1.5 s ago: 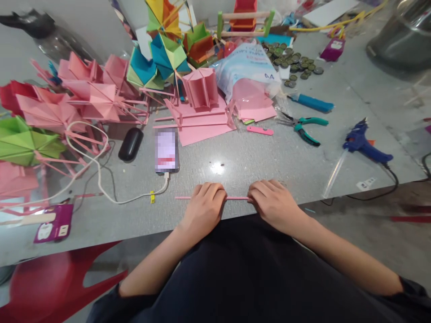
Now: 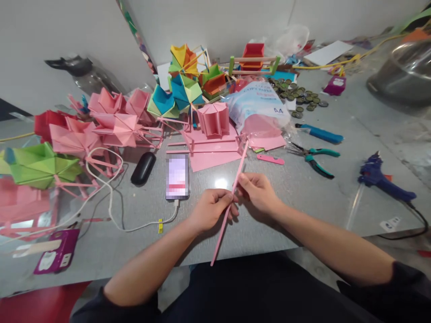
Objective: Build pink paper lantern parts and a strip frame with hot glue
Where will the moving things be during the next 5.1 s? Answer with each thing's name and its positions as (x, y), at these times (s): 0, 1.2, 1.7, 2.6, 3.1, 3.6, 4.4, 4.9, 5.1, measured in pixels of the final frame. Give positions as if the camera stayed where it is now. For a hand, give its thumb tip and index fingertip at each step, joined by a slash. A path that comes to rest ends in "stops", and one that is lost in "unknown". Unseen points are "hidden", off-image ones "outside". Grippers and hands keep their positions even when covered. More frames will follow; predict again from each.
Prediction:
rolled pink paper rod: (231, 199) (231, 199) (230, 206) (231, 202) (226, 208) (231, 201) (231, 195) stops
left hand: (241, 194)/(238, 205) (238, 190)/(236, 204) (239, 194)/(233, 204) (240, 197)/(235, 203) (237, 194)/(232, 203) (239, 194)/(234, 206) (182, 164)/(186, 161) (165, 166)/(171, 160) (170, 168)/(176, 163)
right hand: (236, 174)/(237, 191) (230, 189)/(234, 195) (230, 191)/(234, 196) (232, 187)/(237, 189) (236, 188)/(236, 191) (234, 184)/(237, 186) (247, 169)/(247, 172) stops

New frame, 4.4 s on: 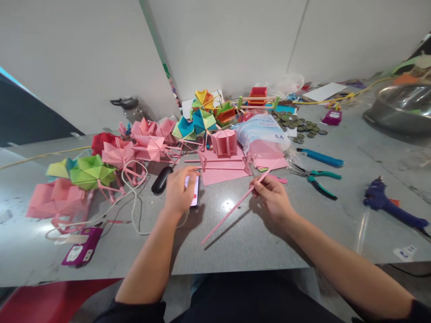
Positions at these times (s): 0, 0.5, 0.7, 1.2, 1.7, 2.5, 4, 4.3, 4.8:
rolled pink paper rod: (237, 205) (237, 206) (237, 206) (237, 207) (240, 206) (240, 203) (305, 171) (310, 175) (309, 185)
folded pink paper lantern wheel: (224, 144) (224, 144) (224, 144) (224, 144) (224, 144) (230, 145) (208, 183) (207, 180) (206, 179)
left hand: (197, 176)/(200, 174) (182, 177)/(188, 173) (186, 180)/(191, 176) (187, 178)/(189, 175) (184, 168)/(188, 167) (220, 144)/(228, 138) (200, 181)/(199, 174) (199, 178)/(196, 174) (194, 179)/(192, 173)
right hand: (251, 182)/(252, 186) (250, 182)/(252, 187) (249, 183)/(252, 188) (250, 183)/(252, 188) (249, 184)/(252, 189) (261, 175)/(261, 183) (328, 166)/(334, 164) (339, 171)/(350, 169) (342, 190)/(363, 187)

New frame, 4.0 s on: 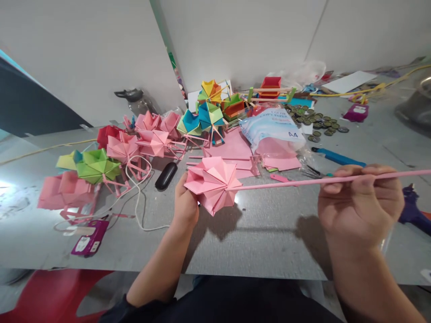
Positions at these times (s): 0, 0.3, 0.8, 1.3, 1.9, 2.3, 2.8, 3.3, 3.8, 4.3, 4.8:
rolled pink paper rod: (327, 180) (333, 185) (330, 197) (327, 189) (330, 185) (337, 182) (336, 177) (334, 178) (336, 181) (335, 184) (338, 186)
folded pink paper lantern wheel: (212, 184) (211, 181) (210, 179) (208, 177) (206, 174) (204, 172) (204, 172) (204, 171) (205, 172) (204, 173) (245, 202)
left hand: (204, 181)/(203, 173) (202, 178)/(200, 173) (197, 178)/(196, 172) (194, 177)/(193, 170) (192, 173)/(190, 172) (191, 176)/(187, 170) (190, 175)/(186, 171) (192, 175)/(186, 170) (193, 174)/(188, 170) (191, 172)/(187, 171) (221, 189)/(220, 179)
right hand: (359, 177)/(365, 174) (376, 186)/(387, 182) (375, 209)/(403, 206) (353, 192)/(376, 189) (347, 185)/(359, 184) (343, 184)/(348, 184) (333, 178)/(336, 174) (326, 180)/(332, 178) (317, 179)/(313, 178) (311, 185)/(320, 184) (318, 191)/(324, 187)

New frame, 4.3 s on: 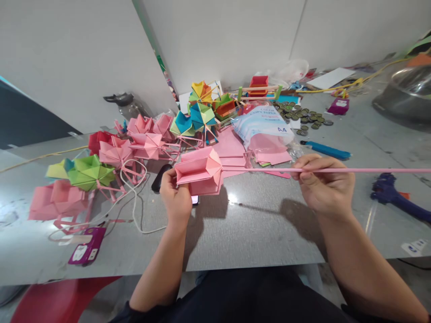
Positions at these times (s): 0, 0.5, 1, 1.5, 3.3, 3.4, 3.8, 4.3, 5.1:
rolled pink paper rod: (318, 170) (321, 172) (350, 161) (382, 179) hidden (289, 233) (296, 228) (292, 220) (258, 183)
folded pink paper lantern wheel: (199, 171) (241, 196) (257, 197) (237, 187) (223, 178) (221, 177) (222, 173) (211, 170) (246, 186)
left hand: (186, 171)/(182, 171) (217, 186)/(215, 176) (251, 215)/(257, 202) (240, 197)/(236, 196) (221, 182)/(218, 191) (220, 182)/(217, 190) (222, 184)/(219, 192) (218, 187)/(217, 185) (216, 207)/(212, 194)
right hand: (298, 174)/(305, 172) (303, 178)/(309, 174) (370, 155)/(357, 159) (401, 177)/(390, 175) unknown

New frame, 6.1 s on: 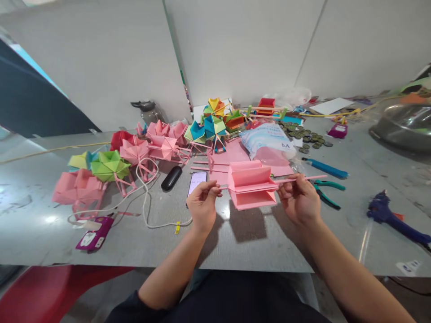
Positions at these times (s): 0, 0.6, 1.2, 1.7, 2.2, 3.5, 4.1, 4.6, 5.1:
rolled pink paper rod: (269, 183) (294, 178) (314, 172) (343, 217) (339, 222) hidden (291, 238) (290, 236) (288, 227)
folded pink paper lantern wheel: (252, 184) (266, 178) (276, 165) (297, 208) (294, 221) hidden (263, 242) (266, 242) (264, 233)
pink paper strip frame: (220, 167) (220, 167) (230, 166) (253, 213) (252, 222) (298, 249) (297, 254) (297, 249) (294, 237)
left hand: (219, 186)/(218, 183) (190, 174)/(191, 173) (215, 150)/(214, 154) (241, 205)/(242, 208) (239, 220)/(243, 225) (238, 231)/(243, 229) (238, 235)/(247, 222) (242, 236)/(248, 220) (240, 231)/(241, 211)
right hand: (299, 173)/(291, 180) (322, 169)/(313, 178) (349, 170)/(332, 176) (398, 219)/(392, 224) (382, 216)/(376, 219) unknown

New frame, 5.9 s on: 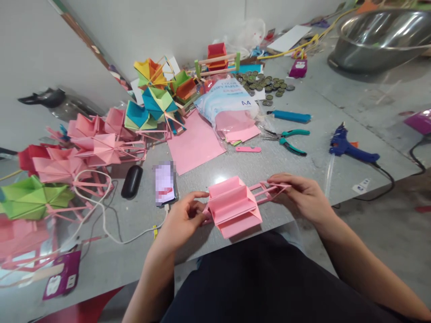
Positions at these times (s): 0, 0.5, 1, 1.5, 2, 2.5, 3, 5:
rolled pink paper rod: (253, 188) (250, 192) (256, 189) (256, 188) (253, 191) (252, 179) (240, 168) (214, 185)
folded pink paper lantern wheel: (234, 207) (237, 204) (243, 202) (242, 197) (240, 199) (230, 190) (214, 181) (214, 187)
pink paper strip frame: (260, 196) (261, 196) (263, 194) (262, 192) (262, 191) (259, 185) (242, 159) (207, 178)
left hand: (209, 212)/(209, 198) (198, 207)/(206, 199) (229, 202)/(230, 206) (226, 196)/(226, 200) (203, 212)/(200, 202) (196, 197)/(198, 195) (180, 187)/(178, 184) (189, 207)/(198, 200)
right hand: (279, 184)/(271, 185) (268, 186)/(269, 187) (273, 188)/(274, 189) (287, 178)/(288, 181) (282, 180)/(282, 181) (286, 168)/(284, 167) (261, 162)/(261, 163) (249, 156)/(245, 164)

